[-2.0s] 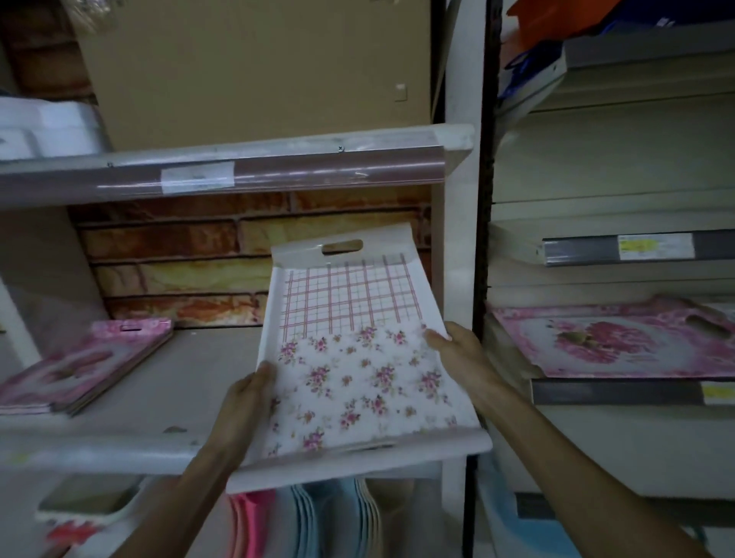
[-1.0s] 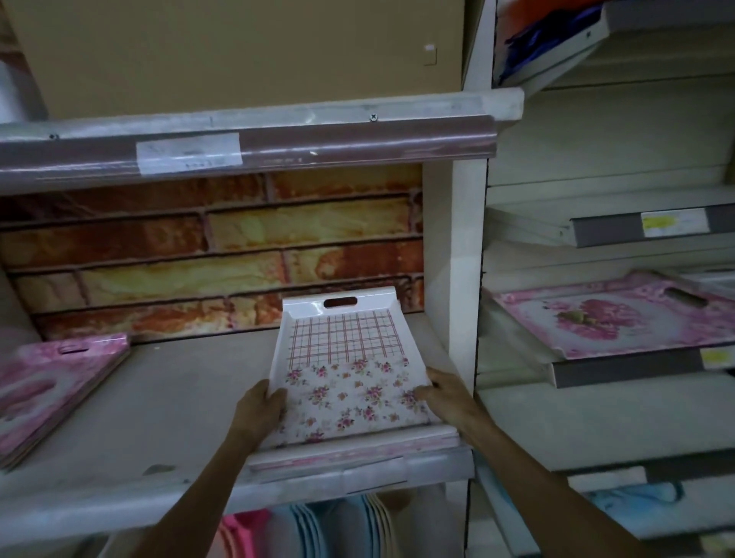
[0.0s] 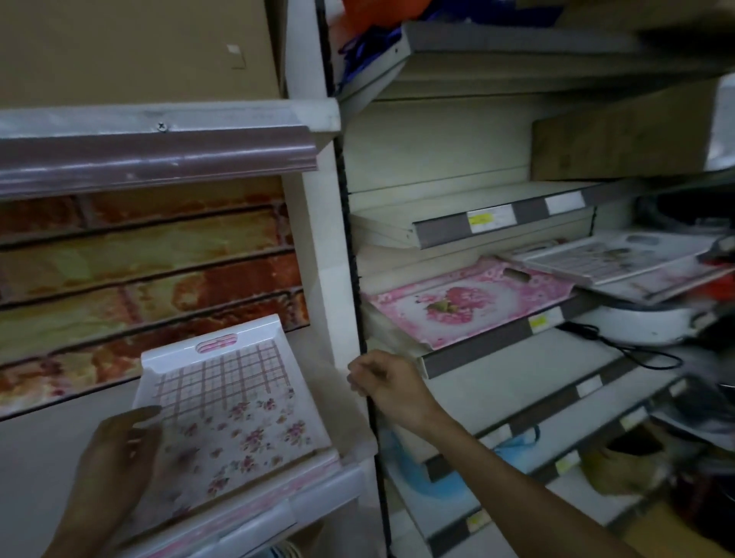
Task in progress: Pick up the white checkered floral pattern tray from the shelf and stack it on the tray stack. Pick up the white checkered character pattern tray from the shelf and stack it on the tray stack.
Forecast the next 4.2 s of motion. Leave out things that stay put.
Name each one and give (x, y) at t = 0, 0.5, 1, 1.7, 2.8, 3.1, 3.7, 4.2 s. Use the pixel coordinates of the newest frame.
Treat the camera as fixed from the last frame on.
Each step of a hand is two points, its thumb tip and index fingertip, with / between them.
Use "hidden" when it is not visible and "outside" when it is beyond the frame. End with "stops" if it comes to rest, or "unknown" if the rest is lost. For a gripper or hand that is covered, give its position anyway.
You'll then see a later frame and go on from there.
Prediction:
white checkered tray with brown figure-like mark: (609, 255) (609, 255) (609, 255) (614, 250) (652, 249) (656, 276) (639, 360) (526, 412)
left hand: (160, 429)/(170, 411) (388, 335)/(405, 332) (564, 274)/(571, 271) (583, 267)/(598, 267) (624, 222)/(626, 232) (602, 252)/(601, 267) (582, 346)/(595, 357) (462, 442)/(463, 437)
right hand: (356, 374)/(351, 375) (524, 325)/(520, 336) (644, 304)/(644, 311) (674, 248)/(675, 257) (715, 244)/(708, 242) outside outside (612, 364)/(590, 362)

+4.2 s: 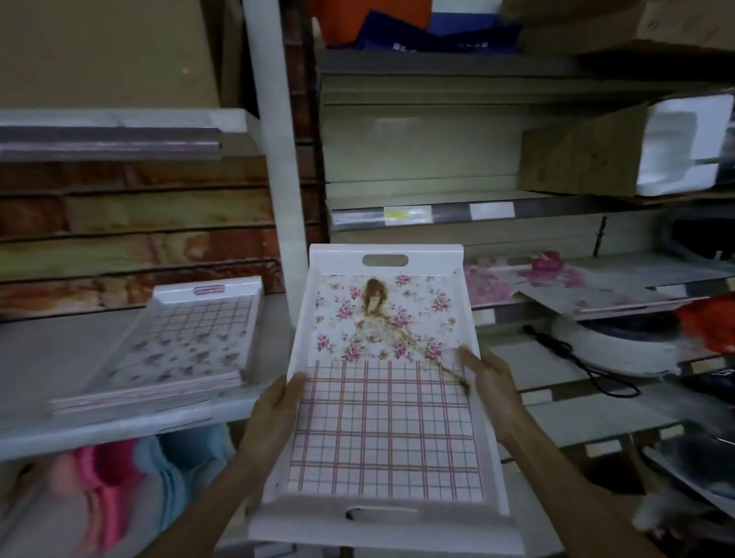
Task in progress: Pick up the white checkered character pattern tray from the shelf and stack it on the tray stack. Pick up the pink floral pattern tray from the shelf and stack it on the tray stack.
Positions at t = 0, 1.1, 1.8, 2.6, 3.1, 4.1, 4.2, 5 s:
white checkered tray with brown figure-like mark: (386, 374) (179, 303) (197, 335) stops
large pink peony tray: (485, 285) (485, 285) (485, 285) (485, 285) (485, 285) (412, 291) (412, 287) (429, 286)
left hand: (300, 371)/(314, 374) (100, 308)/(95, 311) (122, 343)/(121, 347) (137, 316)/(142, 312) (300, 303)/(310, 301) (349, 305)/(374, 306) (348, 297)/(375, 298) (388, 323)/(404, 303)
right hand: (459, 349)/(448, 345) (232, 319)/(223, 295) (240, 343)/(235, 335) (265, 326)/(263, 323) (397, 328)/(390, 328) (449, 320)/(443, 323) (445, 313)/(438, 317) (464, 299)/(464, 293)

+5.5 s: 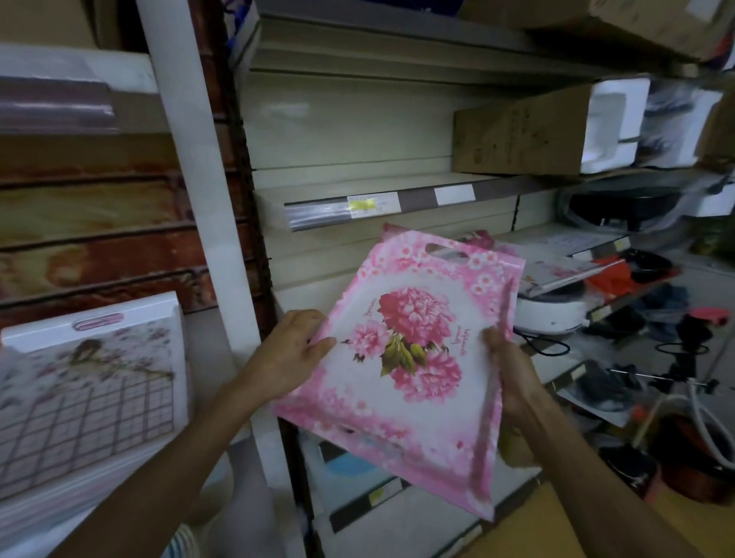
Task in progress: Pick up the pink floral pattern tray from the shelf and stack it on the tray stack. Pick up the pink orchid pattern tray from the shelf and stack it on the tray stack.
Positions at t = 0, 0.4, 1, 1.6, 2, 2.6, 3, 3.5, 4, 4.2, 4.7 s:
large pink peony tray: (404, 351) (333, 401) (141, 406) (83, 360) (92, 388) (101, 386) stops
white tray with pink orchids: (540, 265) (540, 265) (540, 265) (540, 265) (540, 265) (540, 265) (540, 265) (540, 265) (540, 265) (540, 265) (539, 242)
left hand: (335, 336)/(325, 316) (243, 373)/(255, 371) outside outside outside outside (96, 297)/(114, 290) (355, 254)/(369, 249) (529, 264)/(532, 259) (558, 282)/(557, 269) (536, 263)/(547, 257)
right hand: (483, 336)/(469, 340) (412, 372)/(394, 378) (220, 370)/(211, 358) (160, 382)/(149, 360) (163, 406)/(154, 380) (182, 377)/(181, 375) (302, 352)/(295, 356) (505, 334)/(499, 339) (614, 306)/(607, 313) (626, 296)/(617, 301) (612, 292)/(601, 294)

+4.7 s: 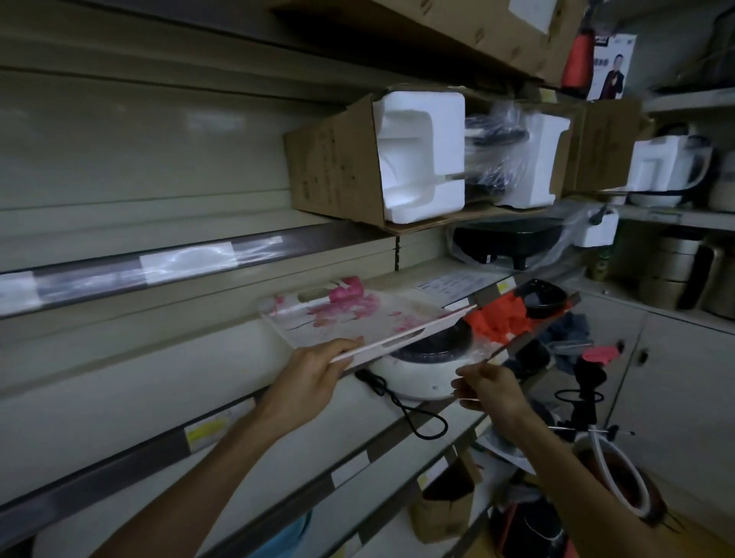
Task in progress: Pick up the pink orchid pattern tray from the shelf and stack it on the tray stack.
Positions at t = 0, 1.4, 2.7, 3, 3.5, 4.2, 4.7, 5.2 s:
white tray with pink orchids: (358, 319) (308, 410) hidden hidden hidden outside outside outside
left hand: (346, 355)/(364, 343) (180, 449)/(183, 447) unknown
right hand: (468, 374)/(458, 375) (386, 370)/(380, 371) unknown

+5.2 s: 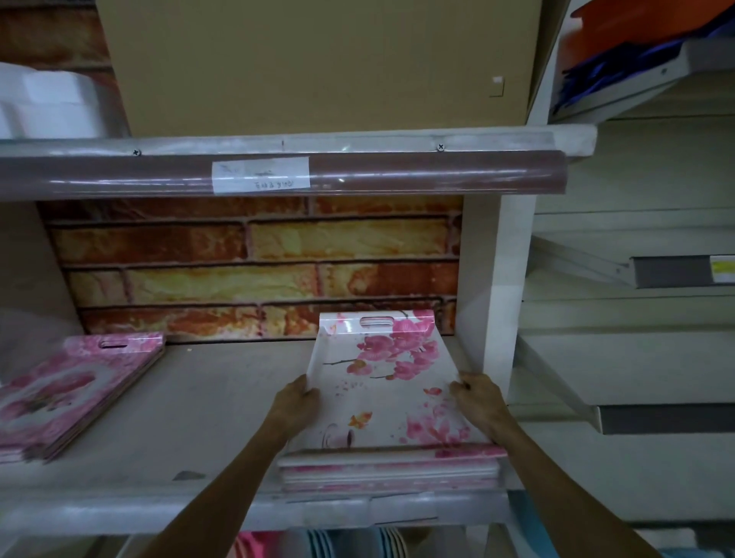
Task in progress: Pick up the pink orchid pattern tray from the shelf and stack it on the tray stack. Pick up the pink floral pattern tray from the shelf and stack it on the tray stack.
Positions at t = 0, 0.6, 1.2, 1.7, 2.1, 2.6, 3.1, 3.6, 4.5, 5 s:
bunch of small pink floral trays: (57, 394) (57, 394) (57, 394) (57, 394) (57, 394) (40, 395) (46, 391) (68, 368) (257, 354) (359, 339)
left hand: (312, 390)/(314, 380) (305, 363)/(307, 356) (238, 375)/(254, 369) (86, 403)/(105, 399) (8, 450)/(23, 427) outside/(15, 443) outside/(8, 408) outside (172, 328)/(181, 353) (293, 323)/(301, 339)
right hand: (459, 386)/(456, 399) (452, 361)/(451, 360) (357, 334)/(348, 333) (209, 351)/(198, 349) (120, 366)/(104, 365) (113, 393)/(98, 402) (76, 376)/(76, 383) (110, 348)/(112, 347) (291, 320)/(295, 323) (410, 313)/(407, 314)

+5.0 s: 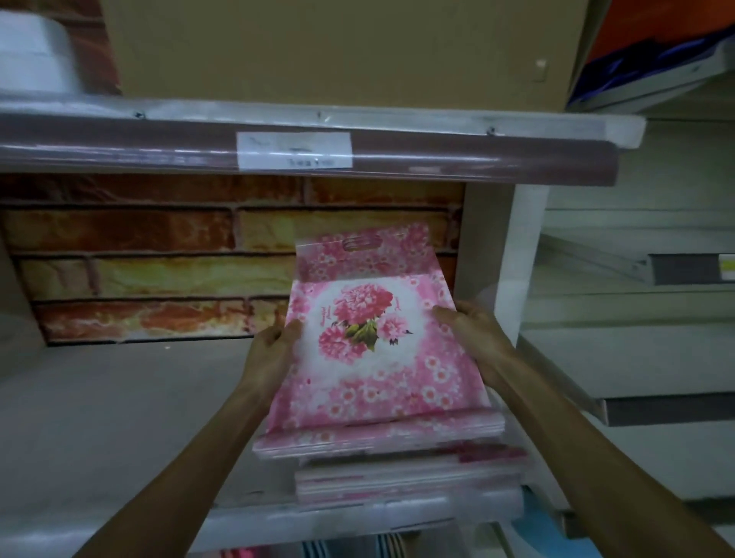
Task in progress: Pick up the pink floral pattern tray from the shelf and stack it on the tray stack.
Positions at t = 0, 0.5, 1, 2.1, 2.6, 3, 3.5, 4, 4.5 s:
white tray with pink orchids: (411, 460) (411, 460) (411, 460) (411, 460) (411, 460) (414, 410) (412, 433) (363, 521) outside
bunch of small pink floral trays: (367, 336) (379, 350) (384, 369) (388, 376) (388, 376) (389, 358) (386, 365) (314, 371) outside
stack of large patterned trays: (411, 486) (411, 486) (411, 486) (411, 486) (411, 486) (410, 446) (409, 467) hidden hidden
left hand: (300, 320)/(307, 337) (320, 330)/(318, 359) (325, 352)/(313, 373) (306, 370)/(310, 370) (308, 362)/(337, 369) (319, 337)/(344, 354) (334, 352)/(341, 357) (234, 371)/(242, 367) outside
right hand: (429, 309)/(425, 310) (438, 338)/(434, 347) (447, 356)/(444, 371) (476, 366)/(468, 373) (464, 361)/(446, 379) (460, 340)/(436, 351) (452, 367)/(439, 366) (381, 350)/(370, 354) (126, 422)/(128, 426)

